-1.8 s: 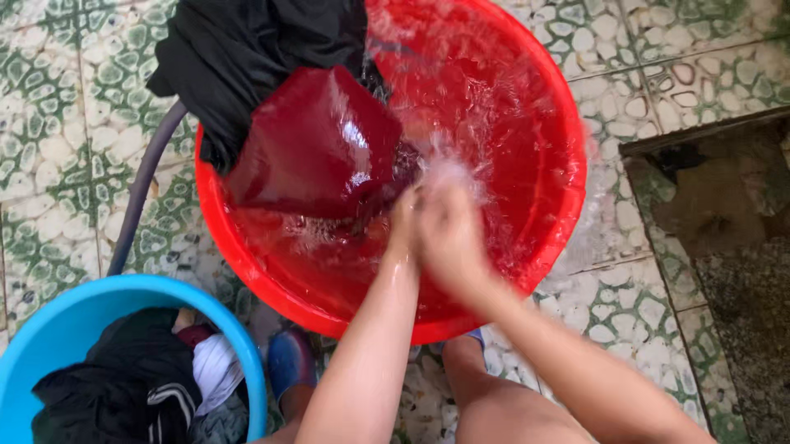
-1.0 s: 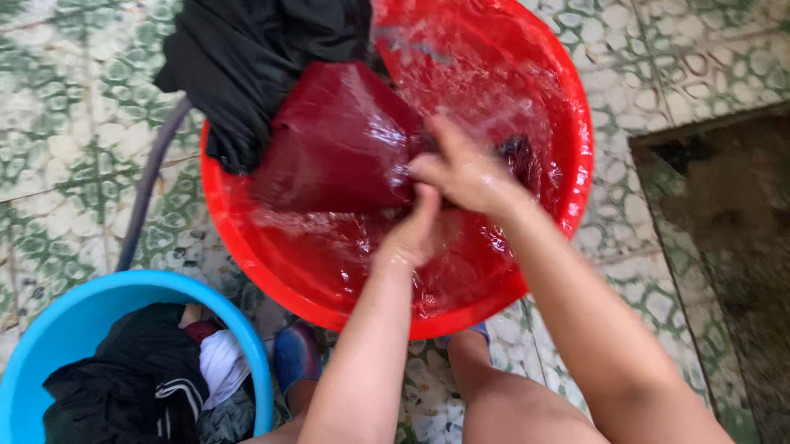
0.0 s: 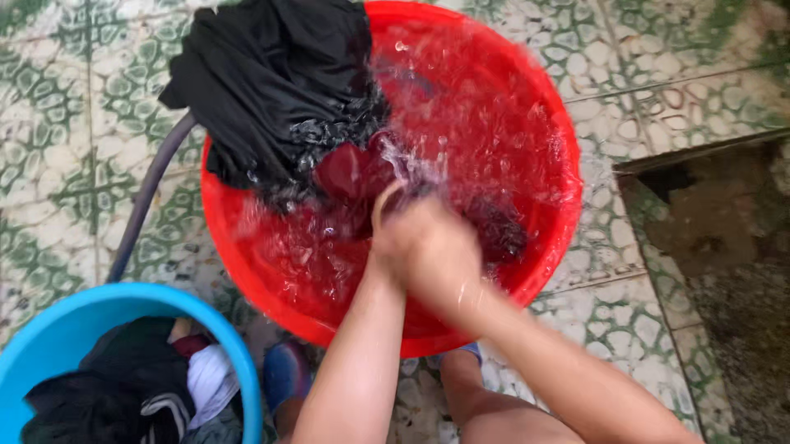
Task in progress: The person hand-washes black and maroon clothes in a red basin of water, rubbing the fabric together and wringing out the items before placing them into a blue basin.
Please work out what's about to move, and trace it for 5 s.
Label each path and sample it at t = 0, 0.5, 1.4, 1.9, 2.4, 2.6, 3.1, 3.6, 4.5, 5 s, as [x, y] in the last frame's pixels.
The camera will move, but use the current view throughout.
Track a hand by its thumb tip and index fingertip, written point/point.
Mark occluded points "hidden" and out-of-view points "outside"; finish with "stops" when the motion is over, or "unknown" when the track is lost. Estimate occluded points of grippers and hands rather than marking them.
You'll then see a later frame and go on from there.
maroon garment: [401, 191] [409, 190] [435, 200] [446, 198] [390, 198] [377, 187] [367, 190] [379, 195] [385, 191] [392, 191]
left hand: [405, 186]/[427, 176] [397, 178]/[410, 192] [445, 191]/[449, 190] [419, 225]/[410, 195] [405, 168]/[442, 194] [389, 150]/[441, 148] [392, 185]/[422, 177] [408, 173]/[438, 168] [410, 170]/[437, 163] [413, 177]/[435, 182]
right hand: [404, 210]/[416, 208] [443, 242]/[438, 179] [469, 145]/[459, 159] [517, 136]/[507, 138] [457, 196]/[452, 178] [416, 229]/[408, 213] [404, 202]/[412, 203] [399, 228]/[419, 217] [405, 231]/[413, 221] [415, 210]/[423, 192]

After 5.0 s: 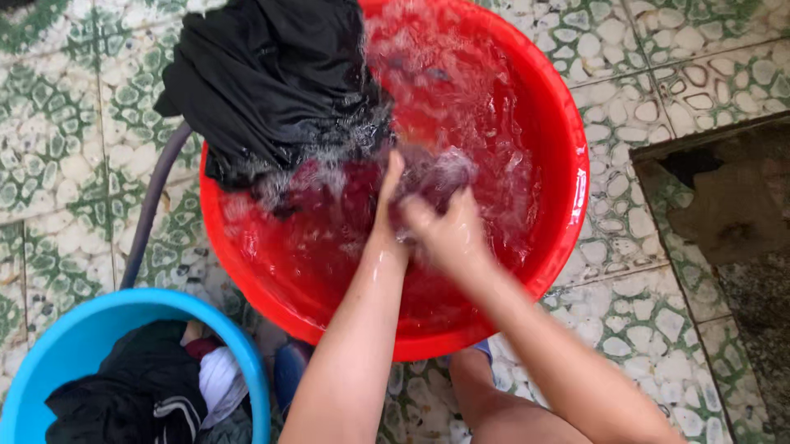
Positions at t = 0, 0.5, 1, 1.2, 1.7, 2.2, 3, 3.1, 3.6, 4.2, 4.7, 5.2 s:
maroon garment: [389, 187] [380, 189] [388, 195] [382, 187] [380, 201] [385, 181] [416, 183] [417, 188] [436, 191] [433, 132] [386, 197] [443, 249]
left hand: [411, 172]/[434, 175] [427, 186]/[435, 176] [405, 178]/[431, 169] [424, 178]/[440, 173] [402, 168]/[424, 171] [412, 169]/[433, 160] [443, 181]/[470, 176] [438, 187]/[484, 191] [428, 233]/[420, 230] [465, 258]/[334, 63] [431, 240]/[426, 172] [448, 286]/[498, 255]
right hand: [411, 206]/[421, 187] [420, 202]/[421, 188] [411, 195]/[419, 209] [425, 168]/[443, 196] [444, 174]/[445, 180] [431, 191]/[436, 181] [463, 131]/[489, 111] [462, 148]/[489, 98] [434, 220]/[418, 193] [462, 114]/[420, 10] [401, 143]/outside [486, 62]/[426, 31]

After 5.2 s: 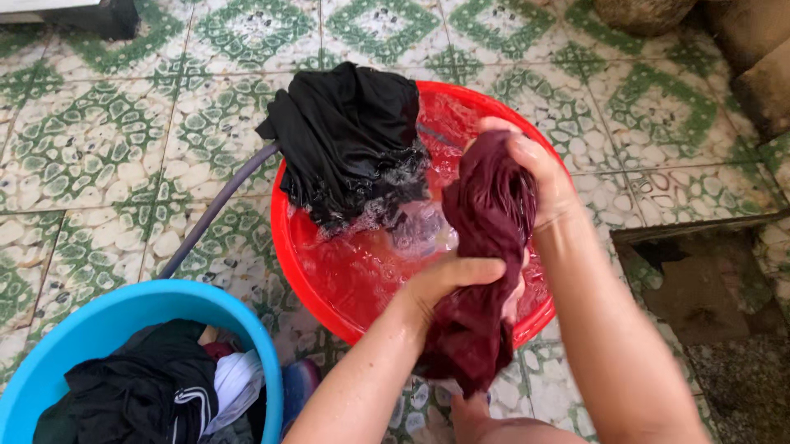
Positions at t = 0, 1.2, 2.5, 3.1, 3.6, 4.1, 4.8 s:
maroon garment: [484, 247] [435, 281] [433, 276] [502, 230] [441, 273] [420, 170] [437, 182]
left hand: [492, 263]/[519, 257] [431, 233]/[451, 249] [443, 260]/[447, 260] [506, 239]/[535, 244] [510, 246]/[493, 236] [427, 138]/[424, 132] [443, 162]/[448, 147]
right hand: [529, 133]/[485, 117] [474, 210]/[466, 214] [466, 223]/[462, 223] [517, 148]/[499, 158] [444, 188]/[453, 178] [435, 270]/[497, 218] [485, 246]/[459, 231]

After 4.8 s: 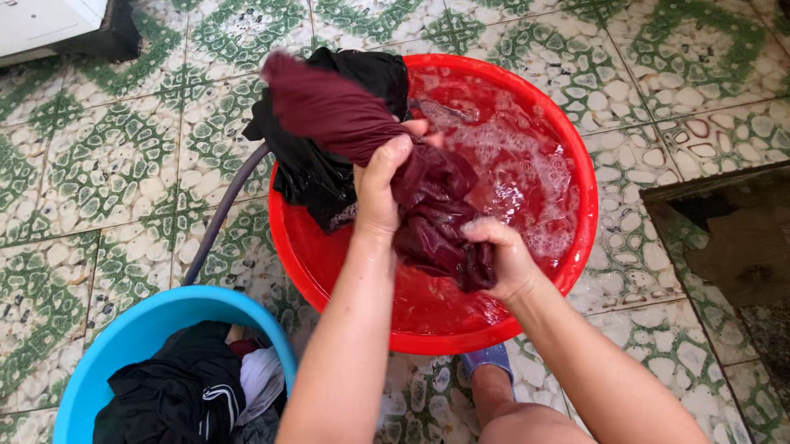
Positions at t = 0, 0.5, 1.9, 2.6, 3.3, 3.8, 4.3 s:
maroon garment: [401, 166] [405, 189] [473, 306] [182, 424] [187, 401] stops
black shorts with white drawstring: [323, 148] [323, 148] [323, 148] [329, 136] [483, 174] [468, 150] [472, 151]
left hand: [405, 145]/[411, 127] [400, 158]/[416, 156] [470, 316]/[468, 310] [194, 376]/[189, 327] [369, 149]/[328, 132] [440, 240]/[425, 229] [418, 212]/[416, 180]
right hand: [471, 227]/[446, 212] [425, 233]/[489, 172] [368, 233]/[390, 248] [381, 122]/[388, 108] [614, 199]/[621, 190] [475, 230]/[466, 193] [486, 234]/[505, 203]

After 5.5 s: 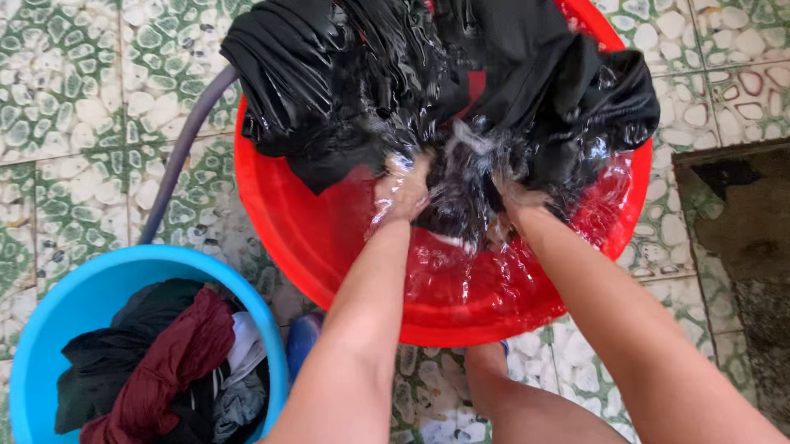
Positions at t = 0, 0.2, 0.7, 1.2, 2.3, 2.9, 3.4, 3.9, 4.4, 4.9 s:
black shorts with white drawstring: [512, 123] [485, 132] [527, 182] [590, 208] [515, 242] [536, 338] [523, 249] [505, 127] [389, 164] [382, 184]
left hand: [424, 172]/[422, 162] [414, 186]/[410, 180] [364, 90]/[388, 65] [407, 232]/[412, 29] [420, 250]/[406, 179] [516, 200]/[507, 169] [380, 250]/[514, 242] [433, 1]/outside [468, 173]/[473, 171] [468, 198]/[483, 193]
right hand: [486, 207]/[491, 167] [484, 217]/[488, 180] [685, 158]/[686, 69] [785, 153]/outside [591, 285]/[605, 202] [529, 322]/[624, 213] unknown

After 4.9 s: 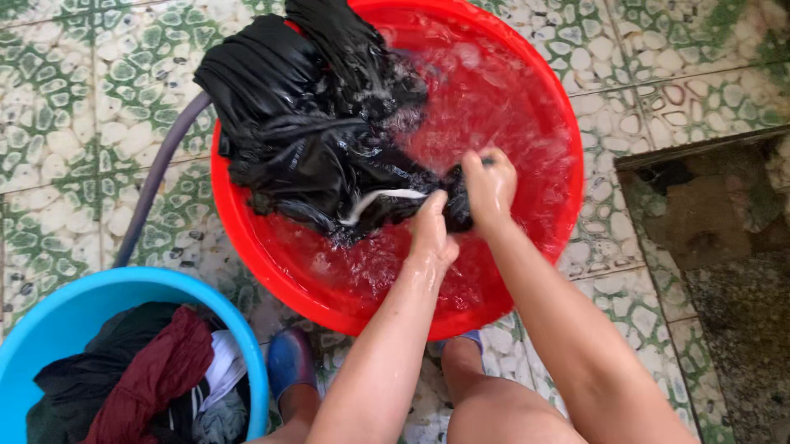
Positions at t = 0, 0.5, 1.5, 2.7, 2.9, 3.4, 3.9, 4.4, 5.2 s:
black shorts with white drawstring: [352, 179] [356, 185] [348, 184] [397, 176] [418, 192] [417, 212] [445, 185] [399, 190] [381, 193]
left hand: [435, 191]/[450, 186] [433, 194]/[448, 189] [418, 185]/[441, 180] [393, 170]/[449, 170] [407, 162]/[454, 163] [432, 195]/[439, 194] [432, 248]/[384, 211] [463, 212]/[444, 233] [427, 188]/[449, 180]
right hand: [459, 162]/[465, 167] [453, 158]/[456, 164] [437, 190]/[444, 185] [452, 234]/[445, 192] [416, 223]/[424, 207] [447, 166]/[462, 155] [514, 134]/[506, 112] [489, 173]/[519, 148] [454, 148]/[461, 150]

